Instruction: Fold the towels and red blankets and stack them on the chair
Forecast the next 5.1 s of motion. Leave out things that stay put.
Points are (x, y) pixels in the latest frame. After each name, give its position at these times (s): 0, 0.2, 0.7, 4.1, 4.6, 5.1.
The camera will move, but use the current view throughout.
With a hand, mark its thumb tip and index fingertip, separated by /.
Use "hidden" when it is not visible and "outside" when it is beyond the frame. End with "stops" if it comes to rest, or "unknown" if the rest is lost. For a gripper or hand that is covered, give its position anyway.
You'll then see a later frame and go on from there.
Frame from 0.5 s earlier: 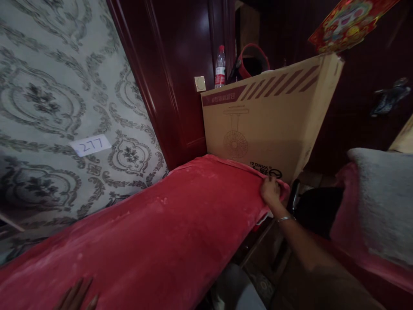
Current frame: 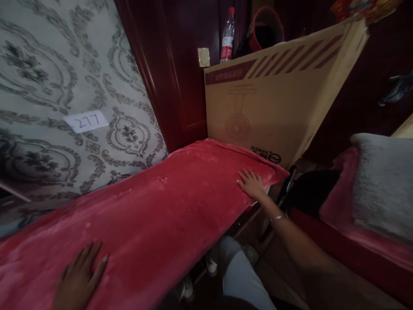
red fleece blanket: (155, 220) (154, 226) (153, 232) hidden hidden (151, 246)
left hand: (102, 263)/(104, 244) (103, 261)/(100, 244) (99, 261)/(96, 246) unknown
right hand: (238, 180)/(238, 172) (237, 180)/(237, 173) (224, 196)/(222, 186) unknown

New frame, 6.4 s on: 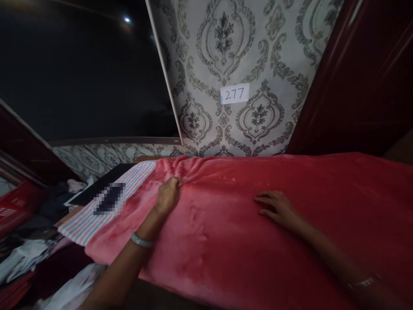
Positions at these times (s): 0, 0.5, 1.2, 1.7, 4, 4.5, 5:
red fleece blanket: (242, 228) (242, 225) (242, 236) (242, 230) (249, 221) (254, 233) (258, 257)
left hand: (179, 183)/(179, 185) (181, 186)/(180, 187) (182, 183)/(178, 189) (171, 198)/(174, 201) unknown
right hand: (258, 208)/(253, 201) (242, 206)/(235, 203) (231, 208)/(227, 197) (247, 216)/(244, 220) (339, 217)/(321, 196) (374, 202)/(356, 200) outside

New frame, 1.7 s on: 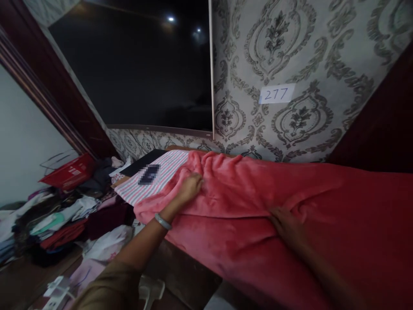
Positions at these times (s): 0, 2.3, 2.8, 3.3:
red fleece blanket: (265, 224) (272, 219) (276, 230) (281, 244)
right hand: (271, 212)/(267, 216) (386, 238)/(365, 211) outside outside

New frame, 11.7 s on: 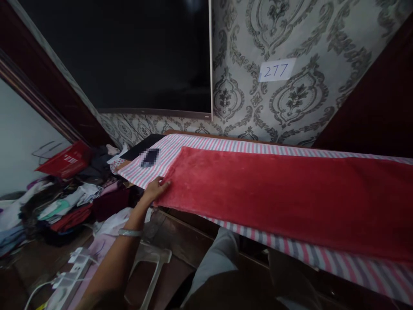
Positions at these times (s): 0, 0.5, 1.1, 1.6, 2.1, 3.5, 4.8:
red fleece blanket: (271, 194) (261, 193) (264, 198) (267, 191) (266, 185) (273, 184) (254, 175)
left hand: (168, 183)/(164, 180) (180, 158)/(176, 161) (183, 147)/(182, 145) (184, 143)/(183, 143) (181, 148)/(178, 145) (166, 167)/(163, 172) (183, 139)/(182, 141)

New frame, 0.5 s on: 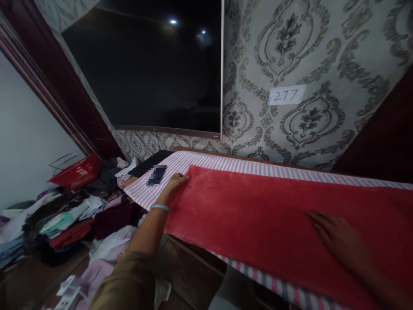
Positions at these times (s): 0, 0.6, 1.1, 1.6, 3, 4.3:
red fleece blanket: (281, 224) (285, 231) (287, 221) (285, 213) (296, 216) (271, 202)
left hand: (189, 177)/(185, 179) (192, 165)/(191, 163) (193, 161)/(192, 160) (190, 165)/(187, 162) (174, 186)/(171, 191) (193, 157)/(191, 158)
right hand: (312, 221)/(302, 213) (302, 184)/(299, 174) (293, 170)/(293, 173) (297, 188)/(295, 176) (331, 267)/(315, 251) (331, 258)/(316, 245)

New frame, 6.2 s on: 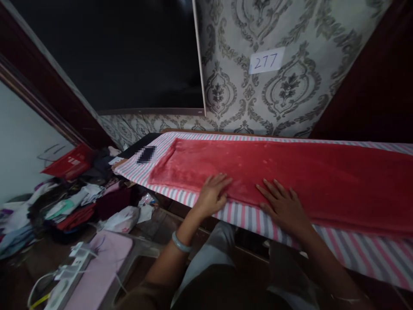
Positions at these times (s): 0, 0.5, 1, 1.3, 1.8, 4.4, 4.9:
red fleece blanket: (268, 177) (266, 175) (267, 175) (257, 174) (257, 174) (247, 175) (253, 173)
left hand: (223, 193)/(231, 178) (202, 180)/(199, 168) (206, 169)/(203, 161) (221, 169)/(218, 159) (223, 172)/(218, 162) (164, 155)/(164, 157) (166, 152)/(166, 154)
right hand: (261, 201)/(256, 186) (260, 199)/(255, 185) (263, 186)/(256, 180) (249, 179)/(249, 165) (252, 184)/(252, 171) (250, 185)/(251, 172) (247, 179)/(249, 166)

